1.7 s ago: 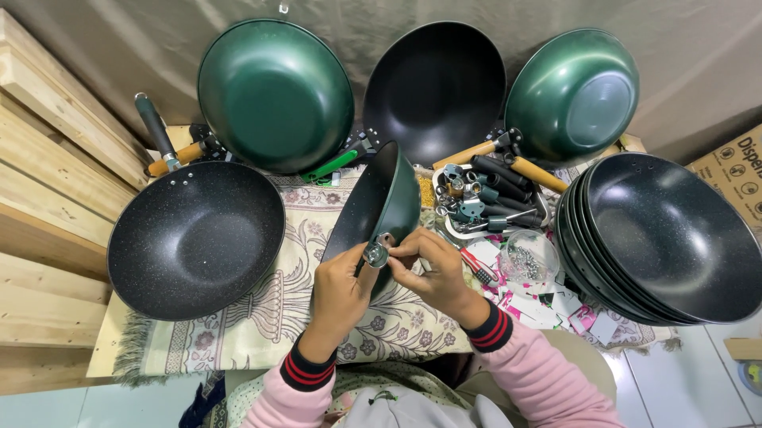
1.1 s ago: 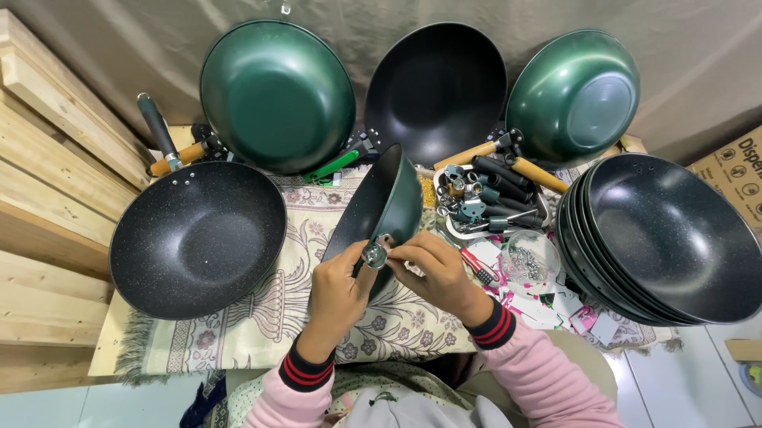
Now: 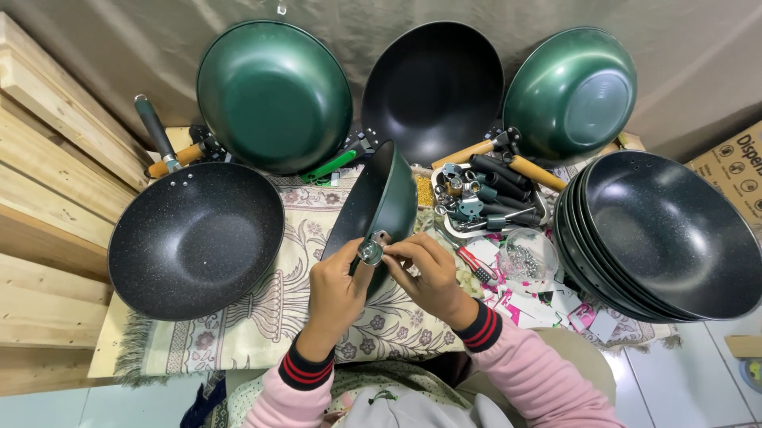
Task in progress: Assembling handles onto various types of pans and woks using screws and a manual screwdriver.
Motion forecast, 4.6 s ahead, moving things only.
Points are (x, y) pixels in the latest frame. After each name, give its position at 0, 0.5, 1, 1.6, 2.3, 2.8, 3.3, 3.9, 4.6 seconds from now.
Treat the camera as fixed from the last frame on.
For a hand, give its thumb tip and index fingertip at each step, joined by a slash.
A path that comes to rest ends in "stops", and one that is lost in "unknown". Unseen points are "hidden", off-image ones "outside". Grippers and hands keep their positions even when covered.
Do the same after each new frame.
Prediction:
green wok with dark interior: (373, 213) (380, 209) (355, 206) (346, 204) (345, 206) (350, 209) (352, 209) (362, 214) (369, 216)
black pan handle with metal bracket and hanging ring: (369, 252) (376, 241) (322, 209) (303, 211) (306, 215) (315, 219) (315, 223) (331, 226) (336, 227)
small silver screw: hidden hidden hidden hidden hidden hidden hidden (504, 225) (471, 233)
left hand: (375, 248)/(380, 250) (377, 240)/(379, 242) (328, 214)/(327, 233) (311, 216)/(313, 238) (313, 222)/(313, 249) (321, 221)/(319, 254) (318, 224)/(320, 251) (332, 228)/(326, 214) (334, 231)/(334, 230)
right hand: (385, 251)/(384, 247) (405, 238)/(401, 234) (526, 234)/(523, 234) (526, 251)/(524, 250) (518, 252)/(520, 252) (515, 251)/(515, 251) (528, 249)/(528, 248) (498, 230)/(509, 213) (469, 234)/(474, 227)

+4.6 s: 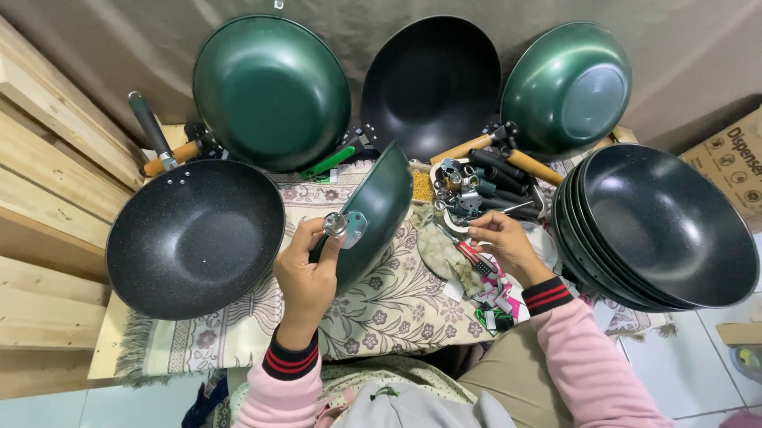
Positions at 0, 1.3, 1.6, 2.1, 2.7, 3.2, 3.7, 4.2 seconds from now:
green wok with dark interior: (369, 214) (365, 233) stops
black pan handle with metal bracket and hanging ring: (337, 226) (340, 236) (343, 234) (341, 235) (363, 244) stops
small silver screw: (469, 229) (360, 144) (362, 145) (356, 151) (351, 211) (361, 229) hidden hidden
left hand: (335, 230)/(335, 229) (336, 235)/(338, 239) (339, 232)/(342, 235) (340, 233)/(341, 236) (358, 247)/(356, 249) (357, 250)/(357, 249) (361, 255)/(341, 253) (362, 252)/(341, 258)
right hand: (467, 230)/(471, 223) (359, 145)/(368, 139) (360, 146)/(369, 140) (351, 153)/(361, 146) (350, 214)/(347, 203) (357, 228)/(354, 224) (370, 228)/(365, 235) (372, 228)/(367, 235)

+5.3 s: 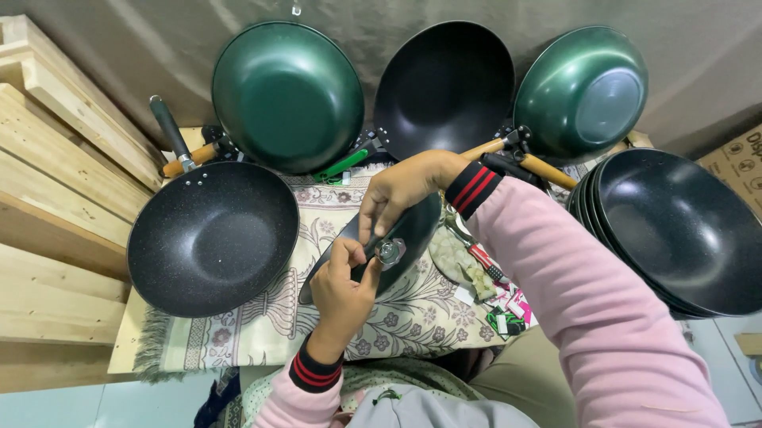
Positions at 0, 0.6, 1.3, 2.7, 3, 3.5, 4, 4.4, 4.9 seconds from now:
green wok with dark interior: (383, 241) (382, 240) (391, 209) (380, 213) stops
black pan handle with metal bracket and hanging ring: (386, 251) (385, 245) (373, 228) (391, 240) (386, 242) (391, 248) (394, 248) (394, 248) (387, 243)
small silver nut: hidden hidden hidden (466, 214) (403, 228) stops
left hand: (380, 258)/(359, 264) (377, 249)/(372, 255) (372, 228)/(374, 253) (388, 240)/(397, 225) (386, 238)/(398, 223) (394, 245)/(405, 228) (396, 244)/(407, 228) (396, 244)/(405, 229) (388, 242)/(400, 225)
right hand: (372, 244)/(360, 247) (393, 227)/(362, 216) (512, 200)/(514, 191) (465, 215)/(471, 212) (406, 232)/(405, 227) (405, 230)/(402, 233) (408, 236)/(406, 225) (409, 228)/(406, 225) (414, 236)/(409, 226)

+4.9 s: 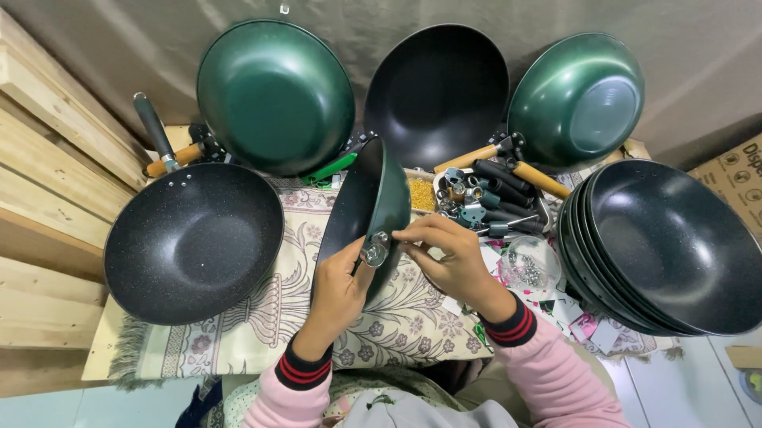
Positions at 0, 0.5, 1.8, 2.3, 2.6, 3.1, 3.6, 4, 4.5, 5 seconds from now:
black pan handle with metal bracket and hanging ring: (373, 251) (374, 254) (381, 255) (381, 257) (383, 256) (388, 246) (391, 235) (389, 234) stops
left hand: (373, 250)/(387, 232) (373, 252)/(385, 234) (380, 255)/(389, 235) (383, 256)/(390, 237) (386, 256)/(391, 237) (385, 275)/(383, 237) (379, 256)/(378, 233) (376, 253)/(375, 230) (379, 254)/(374, 240) (373, 254)/(369, 241)
right hand: (401, 244)/(396, 234) (400, 244)/(392, 238) (392, 241)/(390, 235) (396, 239)/(390, 237) (395, 241)/(395, 235) (403, 231)/(402, 225) (505, 235)/(506, 226) (519, 257)/(516, 256) (515, 258)/(516, 256) (520, 249)/(523, 243)

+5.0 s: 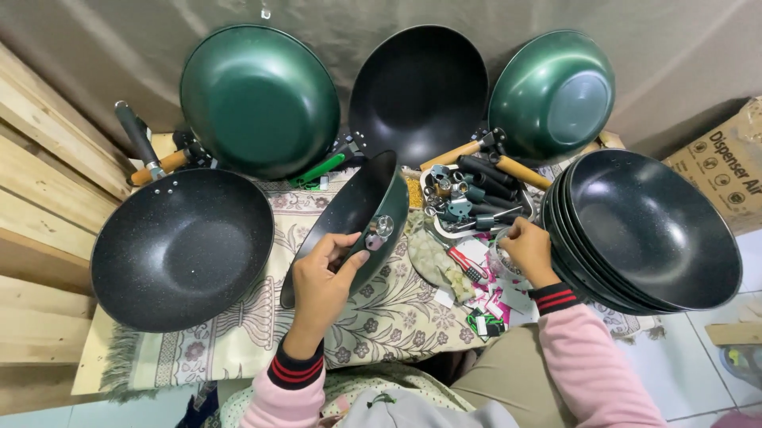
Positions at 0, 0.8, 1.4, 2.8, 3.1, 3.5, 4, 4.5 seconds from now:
green wok with dark interior: (354, 226) (352, 233) (349, 240) (347, 233) (347, 233) (343, 237) (336, 231) (336, 230)
black pan handle with metal bracket and hanging ring: (375, 234) (386, 244) (386, 245) (385, 245) (384, 245) (374, 240) (357, 251) (348, 258)
small silver screw: (500, 239) (393, 174) hidden hidden hidden (333, 199) (343, 228) (337, 234)
left hand: (364, 251)/(360, 239) (371, 259)/(366, 248) (372, 263)/(355, 251) (373, 260)/(353, 259) (372, 260)/(353, 261) (362, 255)/(340, 250) stops
right hand: (507, 242)/(509, 236) (397, 183)/(394, 170) (375, 245)/(364, 247) (367, 251)/(361, 255) (368, 249)/(361, 253) (334, 201)/(329, 196) (342, 228)/(339, 222) (338, 230)/(335, 227)

